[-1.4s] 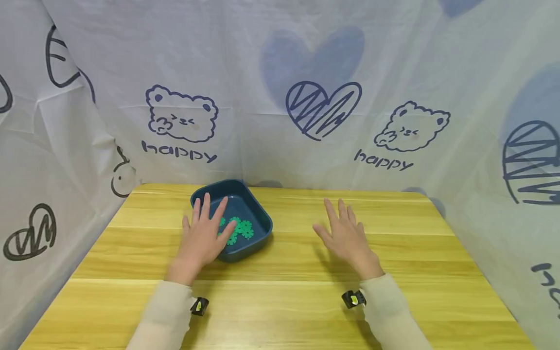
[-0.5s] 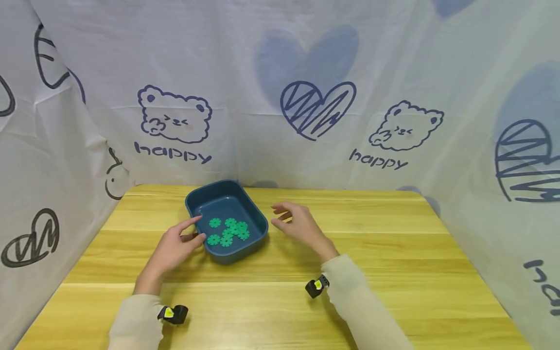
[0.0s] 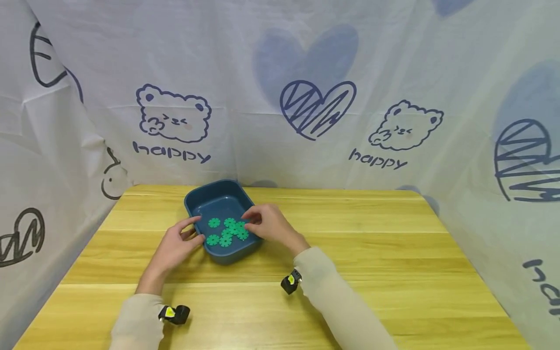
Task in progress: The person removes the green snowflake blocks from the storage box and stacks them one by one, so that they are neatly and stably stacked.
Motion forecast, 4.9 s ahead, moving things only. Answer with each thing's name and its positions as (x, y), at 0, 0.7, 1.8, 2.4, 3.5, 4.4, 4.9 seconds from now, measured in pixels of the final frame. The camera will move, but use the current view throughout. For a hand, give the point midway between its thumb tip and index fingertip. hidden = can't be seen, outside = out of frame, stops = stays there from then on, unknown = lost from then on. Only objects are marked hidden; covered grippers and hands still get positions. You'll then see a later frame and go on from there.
green snowflake block: (225, 241) (225, 241) (225, 242) (225, 235) (293, 235) (308, 253) (309, 253)
right hand: (244, 221) (224, 236) (224, 240) (225, 232) (289, 234) (304, 251) (304, 251)

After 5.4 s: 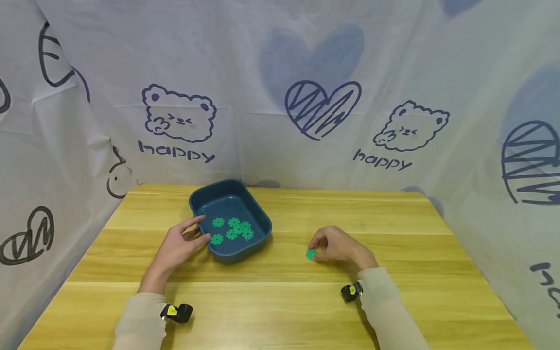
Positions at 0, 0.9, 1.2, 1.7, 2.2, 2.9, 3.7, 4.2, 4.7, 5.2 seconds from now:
green snowflake block: (217, 239) (217, 239) (217, 239) (217, 239) (217, 239) (217, 241) (218, 244) (223, 239) (243, 231) (278, 234)
right hand: (307, 251) (269, 225) (248, 225) (225, 231) (217, 235) (217, 237) (220, 239) (226, 235) (244, 229) (278, 233)

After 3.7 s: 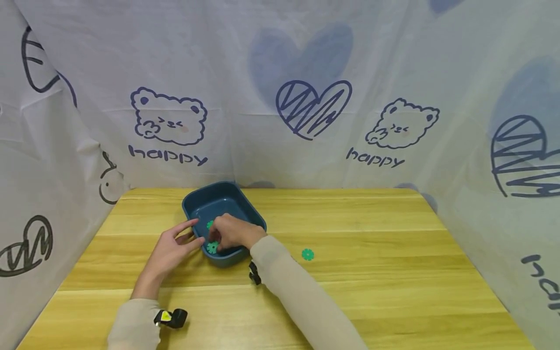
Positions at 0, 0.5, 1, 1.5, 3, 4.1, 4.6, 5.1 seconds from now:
green snowflake block: (213, 248) (218, 242) (237, 233) (273, 235) (308, 252) stops
right hand: (215, 243) (221, 238) (239, 231) (273, 234) (306, 251) stops

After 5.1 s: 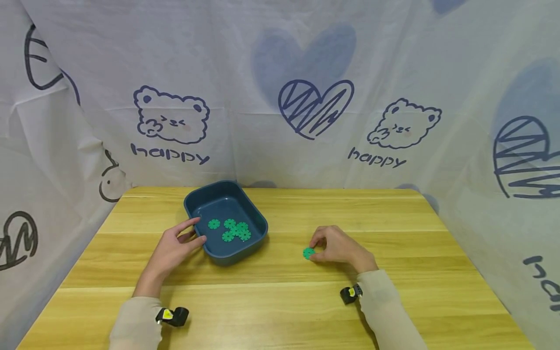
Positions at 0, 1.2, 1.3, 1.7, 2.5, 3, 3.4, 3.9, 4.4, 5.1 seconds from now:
green snowflake block: (245, 235) (245, 235) (245, 235) (245, 235) (245, 235) (241, 236) (239, 238) (238, 238) (235, 232) (259, 227)
right hand: (305, 252) (303, 246) (302, 241) (264, 227) (238, 230) (239, 230) (237, 234) (237, 235) (233, 231) (257, 227)

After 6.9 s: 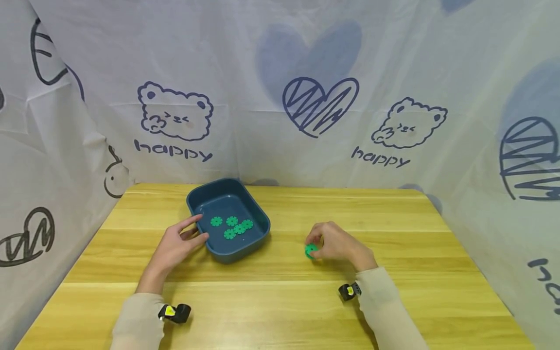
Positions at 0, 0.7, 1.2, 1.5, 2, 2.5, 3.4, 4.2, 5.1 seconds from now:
right hand: (304, 248) (304, 249) (305, 250) (305, 249) (304, 249) (305, 249) (304, 250) (282, 231) (229, 229)

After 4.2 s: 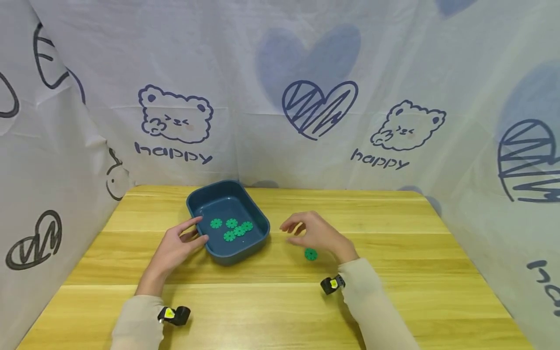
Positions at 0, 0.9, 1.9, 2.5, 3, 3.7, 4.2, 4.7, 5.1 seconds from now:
green snowflake block: (229, 236) (229, 236) (229, 238) (229, 240) (231, 241) (247, 229) (280, 233) (299, 239) (305, 247)
right hand: (281, 233) (229, 232) (228, 235) (228, 236) (231, 236) (248, 227) (278, 232) (296, 238) (301, 244)

